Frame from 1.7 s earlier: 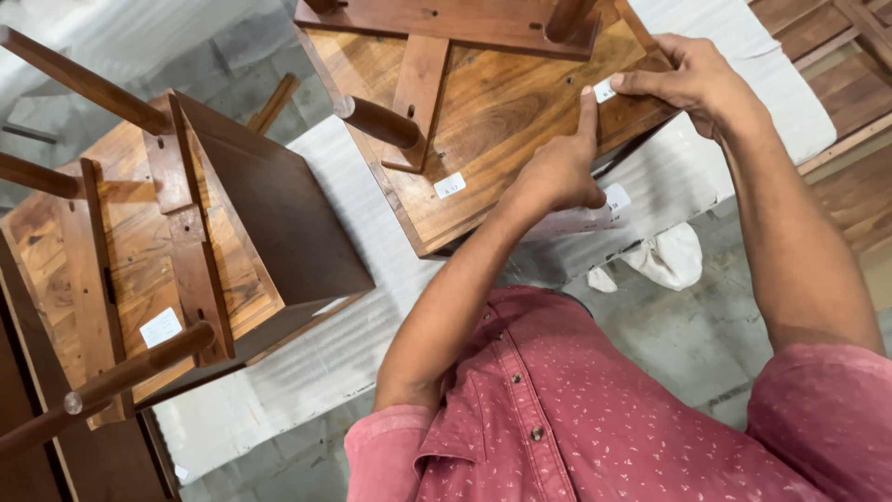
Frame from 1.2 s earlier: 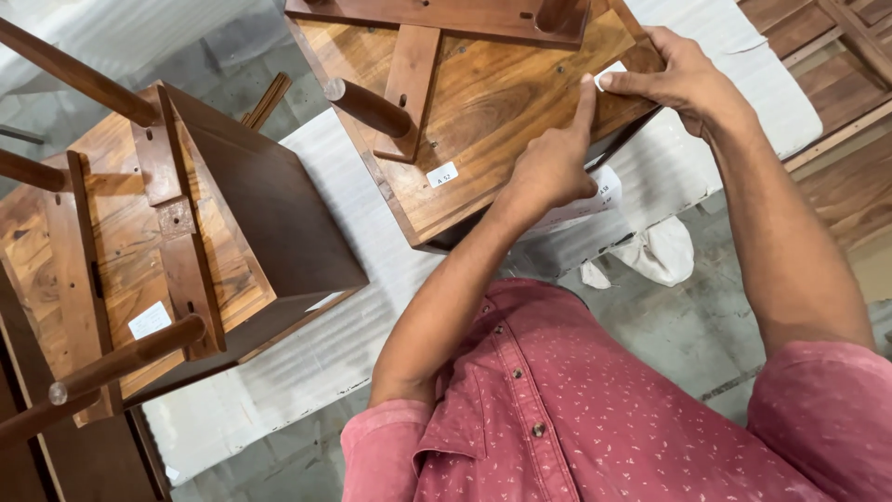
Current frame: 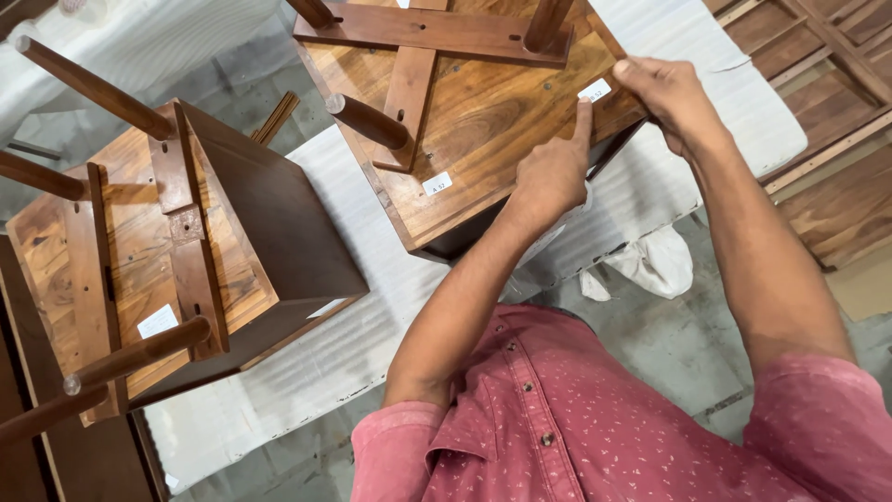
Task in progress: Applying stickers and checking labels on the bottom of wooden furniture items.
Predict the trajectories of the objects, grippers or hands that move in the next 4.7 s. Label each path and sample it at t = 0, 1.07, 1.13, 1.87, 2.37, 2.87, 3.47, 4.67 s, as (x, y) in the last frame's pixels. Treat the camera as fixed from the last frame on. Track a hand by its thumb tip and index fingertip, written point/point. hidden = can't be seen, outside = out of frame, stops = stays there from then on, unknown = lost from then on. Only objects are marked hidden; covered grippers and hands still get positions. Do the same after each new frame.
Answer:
cross-shaped wooden leg frame: (421, 31) (421, 31) (421, 31) (421, 31) (421, 31) (421, 31) (431, 69) (510, 109)
white sticker sheet: (574, 206) (580, 211) (581, 220) (545, 278) (530, 283) (499, 289) (446, 290) (512, 301)
left hand: (567, 180)/(578, 95) (554, 214)/(567, 130) (553, 227)/(567, 141) (528, 292)/(517, 220) (510, 297)/(499, 231) (475, 296)/(462, 237) (426, 297)/(384, 233) (489, 316)/(460, 258)
right hand: (622, 75)/(615, 78) (582, 89)/(620, 89) (581, 96)/(632, 78) (604, 46)/outside outside (634, 90)/(657, 74) (543, 38)/(553, 28) (656, 141)/(673, 104)

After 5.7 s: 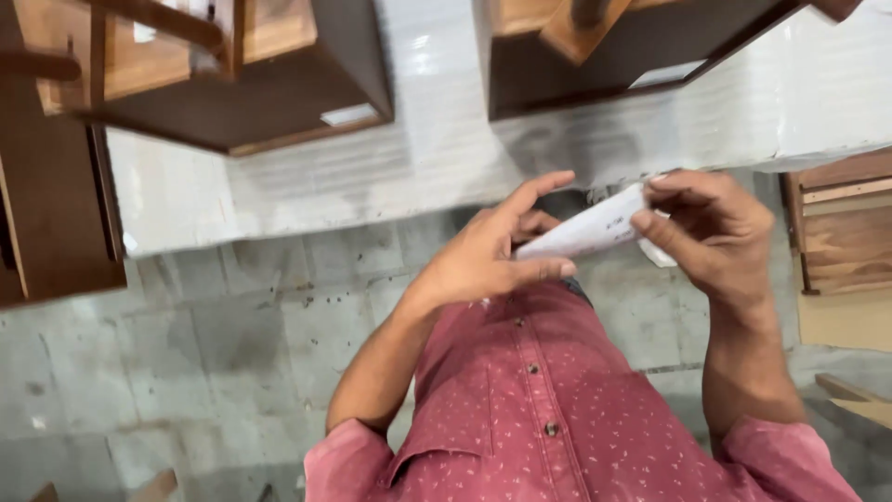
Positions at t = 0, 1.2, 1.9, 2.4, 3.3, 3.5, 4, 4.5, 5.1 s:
cross-shaped wooden leg frame: (585, 21) (585, 21) (585, 21) (585, 21) outside outside outside outside outside
white sticker sheet: (588, 229) (564, 234) (608, 198) (565, 194) (583, 147) (577, 156) (574, 146) (583, 145) (579, 157)
small white A 52 sticker: hidden (546, 247) (580, 210) (684, 189) hidden hidden hidden hidden hidden
left hand: (569, 263)/(569, 167) (520, 299)/(522, 209) (560, 234)/(570, 192) (521, 182)/(519, 139) (543, 127)/(643, 12) (542, 126)/(642, 17) (543, 120)/(647, 24) (547, 117)/(646, 27) (546, 122)/(647, 18)
right hand: (639, 223)/(660, 183) (654, 210)/(669, 183) (587, 226)/(580, 213) (674, 195)/(683, 186) (584, 68)/(563, 48) (553, 85)/(539, 53) (559, 71)/(531, 54) (615, 70)/(592, 48) (599, 63)/(576, 62)

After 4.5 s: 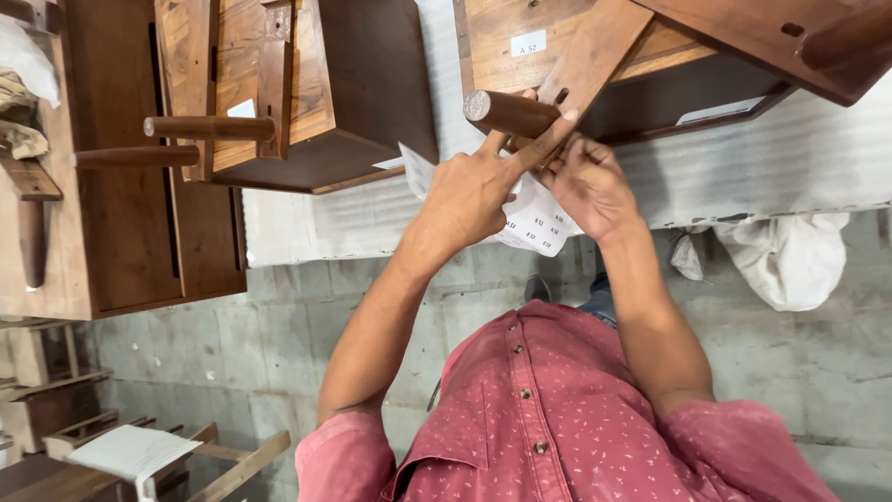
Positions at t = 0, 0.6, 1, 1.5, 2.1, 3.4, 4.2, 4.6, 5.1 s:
cross-shaped wooden leg frame: (634, 14) outside (623, 1) outside outside outside (579, 78) stops
white sticker sheet: (527, 220) (524, 231) (517, 240) (519, 241) (521, 243) (527, 278) (555, 276) (553, 299) (563, 290)
left hand: (503, 191)/(569, 118) (503, 195)/(562, 113) (503, 193)/(563, 110) (502, 194)/(564, 114) (496, 215)/(507, 151) (530, 227)/(515, 137) (487, 301)/(509, 212) (548, 294)/(572, 233) (568, 276)/(588, 214)
right hand: (567, 146)/(549, 124) (552, 141)/(535, 138) (554, 139)/(542, 138) (556, 139)/(551, 133) (558, 133)/(556, 134) (551, 139)/(577, 102) (642, 279)/(682, 231) (600, 290)/(592, 259) (592, 294)/(573, 279)

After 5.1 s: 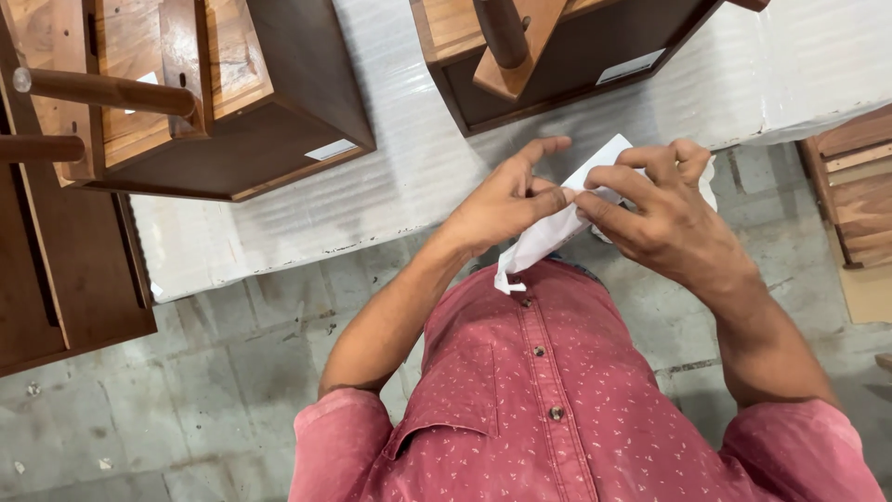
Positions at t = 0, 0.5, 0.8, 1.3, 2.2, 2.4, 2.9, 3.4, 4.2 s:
cross-shaped wooden leg frame: (527, 31) (527, 31) (527, 31) outside outside outside outside stops
white sticker sheet: (560, 216) (571, 204) (582, 181) (643, 132) (669, 95) (675, 98) (670, 97) (671, 103) (670, 105)
small white B 52 sticker: (590, 189) (594, 190) (712, 148) hidden hidden hidden hidden hidden hidden
left hand: (564, 199)/(568, 142) (580, 182)/(568, 142) (564, 173)/(557, 131) (634, 86)/outside (633, 65)/outside (637, 63)/outside (630, 68)/outside (632, 70)/outside (632, 69)/outside
right hand: (588, 214)/(574, 197) (609, 204)/(595, 198) (703, 151)/(721, 149) (713, 32)/(689, 2) outside outside outside outside outside

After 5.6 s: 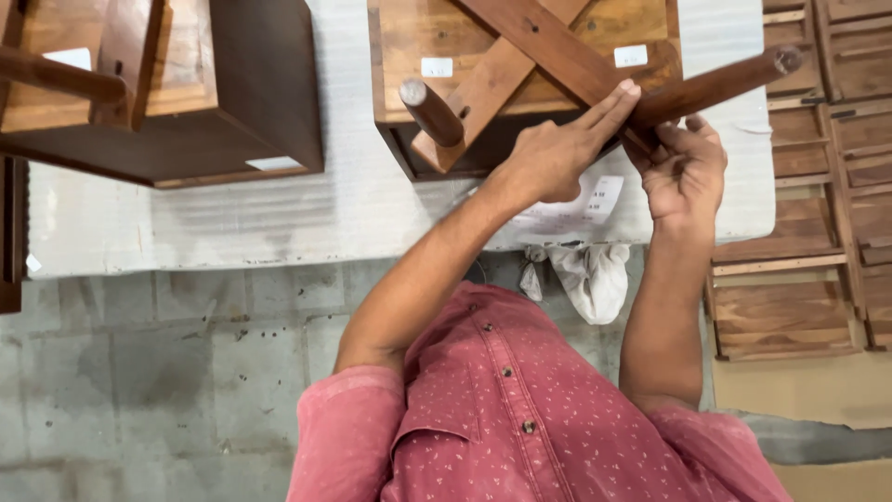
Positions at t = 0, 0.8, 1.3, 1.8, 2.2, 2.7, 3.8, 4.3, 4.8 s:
cross-shaped wooden leg frame: (535, 31) (534, 32) (531, 32) (514, 20) outside outside (431, 58) hidden hidden
white sticker sheet: (578, 208) (566, 213) (571, 235) (452, 237) (461, 197) (461, 185) (393, 245) (259, 328) (134, 390)
left hand: (554, 174)/(630, 90) (563, 174)/(633, 85) (548, 207)/(614, 132) (428, 240)/(463, 163) (445, 200)/(455, 106) (452, 179)/(457, 91) (308, 283)/(308, 221) (213, 376)/(230, 348) (92, 445)/(147, 395)
right hand: (669, 131)/(678, 104) (672, 140)/(692, 117) (689, 147)/(730, 121) (636, 91)/(682, 58) (637, 39)/(670, 13) (631, 21)/outside (446, 221)/(447, 170) (297, 289)/(292, 220) (128, 362)/(59, 357)

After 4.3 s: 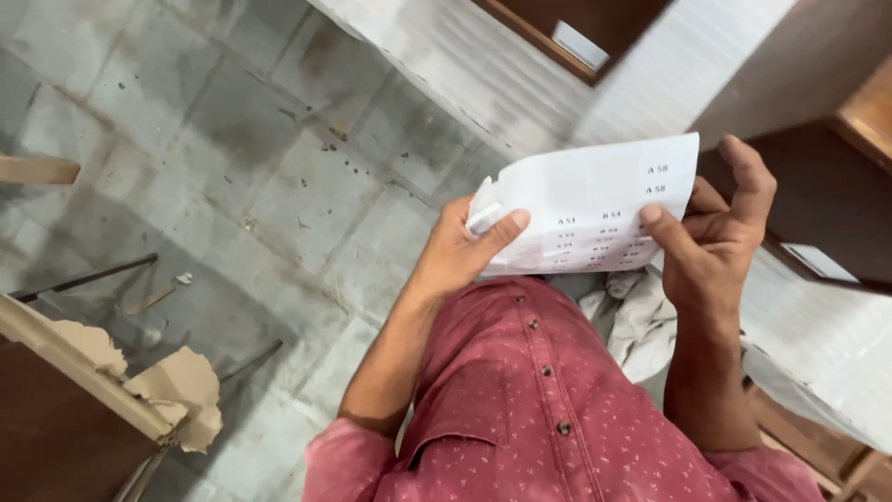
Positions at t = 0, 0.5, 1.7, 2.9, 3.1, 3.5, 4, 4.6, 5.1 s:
white sticker sheet: (585, 209) (439, 171) outside outside outside outside outside outside outside
left hand: (521, 219)/(531, 202) (370, 188)/(417, 177) outside outside outside outside outside outside outside
right hand: (649, 204)/(729, 142) (483, 148)/(486, 103) outside outside outside outside outside outside outside

